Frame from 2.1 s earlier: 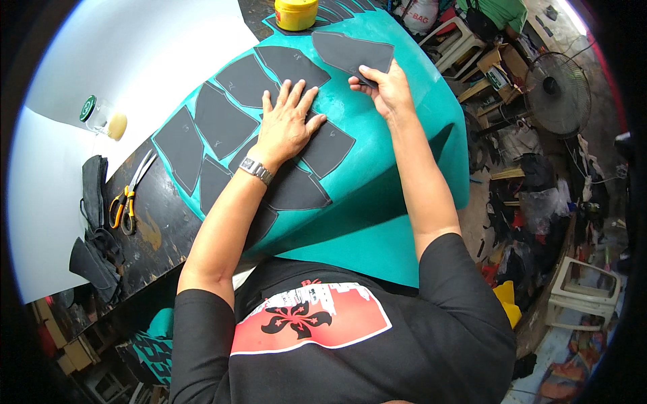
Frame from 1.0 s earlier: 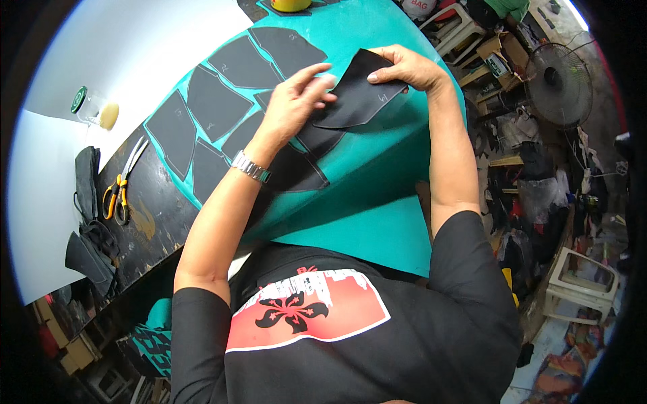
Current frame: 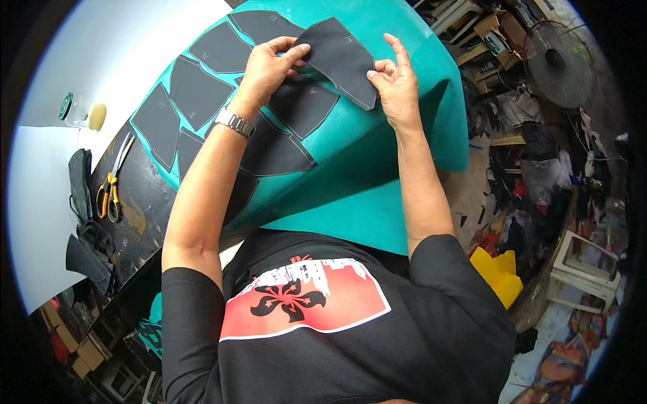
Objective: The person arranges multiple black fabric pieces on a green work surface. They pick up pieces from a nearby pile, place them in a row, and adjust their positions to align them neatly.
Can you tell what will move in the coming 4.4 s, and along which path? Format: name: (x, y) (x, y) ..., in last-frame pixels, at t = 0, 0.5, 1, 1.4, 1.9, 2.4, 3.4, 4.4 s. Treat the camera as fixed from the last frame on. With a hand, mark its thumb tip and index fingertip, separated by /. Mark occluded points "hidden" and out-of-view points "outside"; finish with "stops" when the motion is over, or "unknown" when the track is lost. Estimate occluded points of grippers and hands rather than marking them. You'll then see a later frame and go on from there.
black fabric piece: (340, 59) (334, 64) (333, 64) (332, 65) (333, 63) (310, 57) (271, 107) (271, 107)
left hand: (309, 48)/(303, 43) (293, 58)/(281, 38) (293, 58)/(280, 40) (293, 59)/(284, 42) (303, 72)/(309, 45) (337, 150)/(328, 97) (227, 211)/(251, 182) (251, 274)/(243, 275)
right hand: (367, 74)/(386, 38) (362, 73)/(378, 42) (361, 72)/(378, 41) (356, 76)/(378, 41) (348, 76)/(358, 37) (307, 83)/(303, 51) (297, 76)/(305, 43) (341, 108)/(347, 76)

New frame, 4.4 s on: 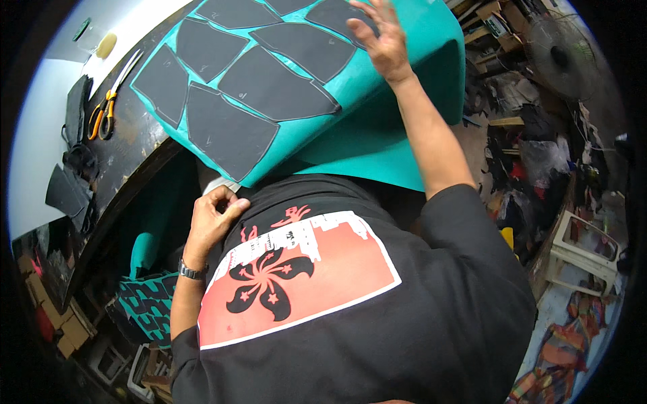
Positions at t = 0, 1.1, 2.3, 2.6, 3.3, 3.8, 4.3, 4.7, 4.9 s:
black fabric piece: (67, 193) (67, 193) (67, 193) (67, 193) (66, 195) (59, 215) (64, 82) (242, 14) outside
large green sheet: (359, 86) (312, 61) (296, 20) stops
yellow-handled scissors: (109, 98) (109, 98) (109, 98) (112, 111) (99, 128) stops
left hand: (243, 200)/(234, 204) (177, 141)/(180, 142) (129, 166)/(129, 166) (133, 130)/(114, 117) (89, 212)/(82, 213) (94, 214)/(90, 217) (70, 198)/(61, 197) (240, 19)/(240, 10) outside
right hand: (351, 26)/(358, 1) (335, 114)/(343, 99) (330, 145)/(316, 134) (224, 128)/(194, 117) (73, 176)/(52, 168) (51, 198)/(36, 199) unknown

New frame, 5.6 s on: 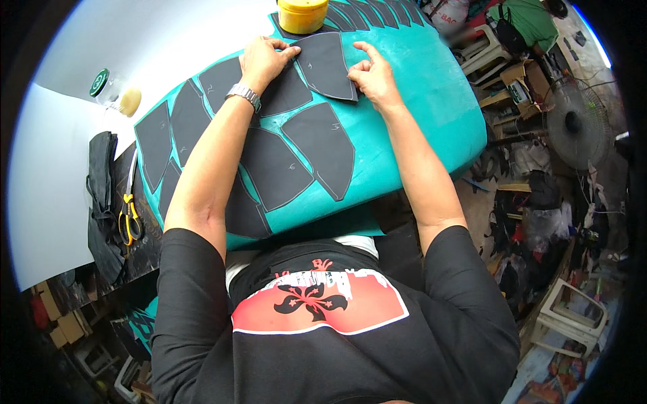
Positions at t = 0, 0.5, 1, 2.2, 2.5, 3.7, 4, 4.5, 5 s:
left hand: (298, 48)/(285, 47) (299, 49)/(284, 50) (300, 52)/(287, 53) (312, 50)/(282, 53) (311, 63)/(285, 56) (319, 84)/(314, 48) (317, 84)/(315, 45) (319, 87)/(316, 46) (321, 85)/(312, 50)
right hand: (348, 75)/(354, 46) (350, 75)/(360, 46) (342, 78)/(359, 47) (336, 79)/(341, 53) (338, 78)/(341, 49) (338, 57)/(340, 27) (337, 58)/(340, 26) (339, 60)/(344, 24) (324, 41)/(333, 18)

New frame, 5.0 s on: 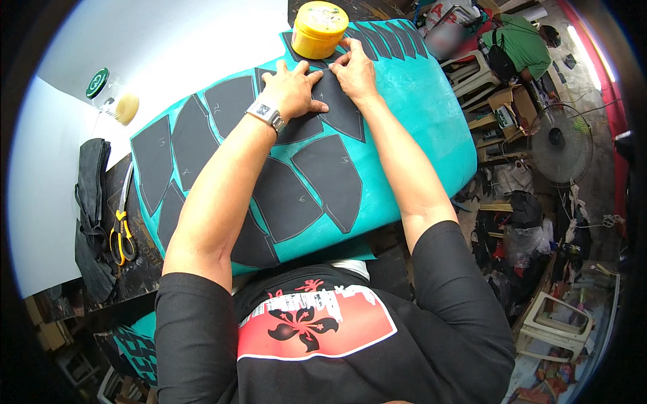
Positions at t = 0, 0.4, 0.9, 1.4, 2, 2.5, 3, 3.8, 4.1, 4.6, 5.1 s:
black fabric piece: (338, 102) (339, 103) (339, 101) (336, 101) (341, 104) (341, 106) (337, 92) (344, 105) (345, 105) (345, 104) (328, 89)
left hand: (326, 111)/(319, 74) (332, 109)/(318, 71) (334, 112)/(316, 64) (329, 111)/(313, 62) (331, 109)/(321, 70) (332, 108)/(325, 69) (330, 101)/(324, 69) (335, 103)/(334, 76) (346, 110)/(338, 76) (361, 111)/(346, 73) (380, 138)/(366, 89)
right hand: (331, 66)/(342, 42) (331, 71)/(338, 47) (334, 71)/(338, 51) (333, 79)/(335, 51) (332, 72)/(343, 38) (333, 73)/(350, 31) (318, 104)/(338, 61) (345, 78)/(368, 52) (345, 75)/(359, 46) (364, 68)/(391, 48) (370, 55)/(386, 38)

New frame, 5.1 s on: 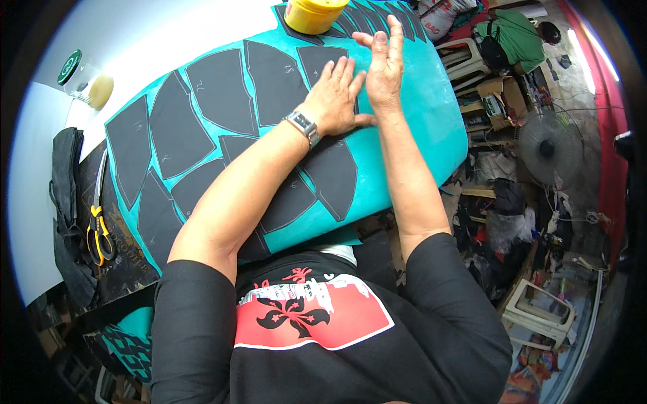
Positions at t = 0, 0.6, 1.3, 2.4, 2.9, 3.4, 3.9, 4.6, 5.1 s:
black fabric piece: (319, 67) (320, 75) (333, 75) stops
black fabric piece: hidden hidden (51, 211) (61, 149) (64, 161) (107, 30) (374, 99) (385, 144) (370, 157)
left hand: (373, 120)/(360, 69) (370, 203)/(379, 142) (118, 287)/(104, 279) (82, 188)/(64, 180) (66, 188)/(70, 186) (70, 187)/(70, 194) (86, 158)/(76, 148) (332, 189)/(340, 151) (332, 189)/(340, 152)
right hand: (371, 34)/(388, 17) (319, 74)/(323, 46) (143, 227)/(124, 215) (64, 136)/(66, 126) (76, 167)/(71, 161) outside (398, 77)/(373, 77) (400, 118)/(385, 122) (374, 136)/(371, 126)

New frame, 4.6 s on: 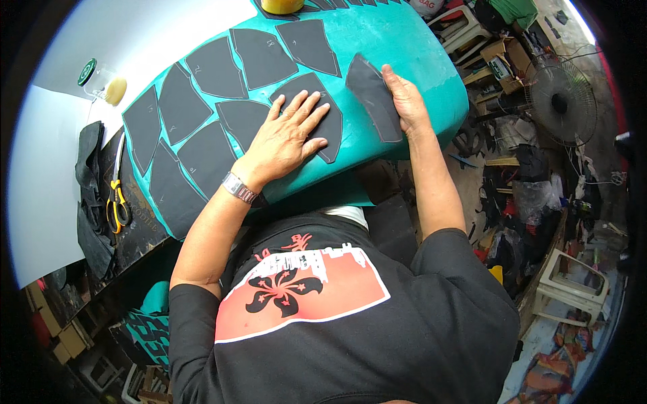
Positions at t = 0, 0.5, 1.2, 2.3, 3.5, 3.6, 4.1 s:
black fabric piece: (374, 97) (361, 111) (341, 104) (348, 36) (347, 40) (347, 41) (361, 20)
left hand: (324, 141)/(327, 105) (324, 141)/(327, 107) (325, 91)/(332, 77) (332, 75)/(323, 44) (328, 65)/(324, 43) (324, 63)/(324, 42) (323, 53)/(316, 35)
right hand: (381, 68)/(370, 77) (360, 90)/(357, 82) (385, 88)/(392, 42) (354, 28)/(355, 23) (352, 33)/(357, 27) (349, 36)/(359, 25) (369, 21)/(366, 4)

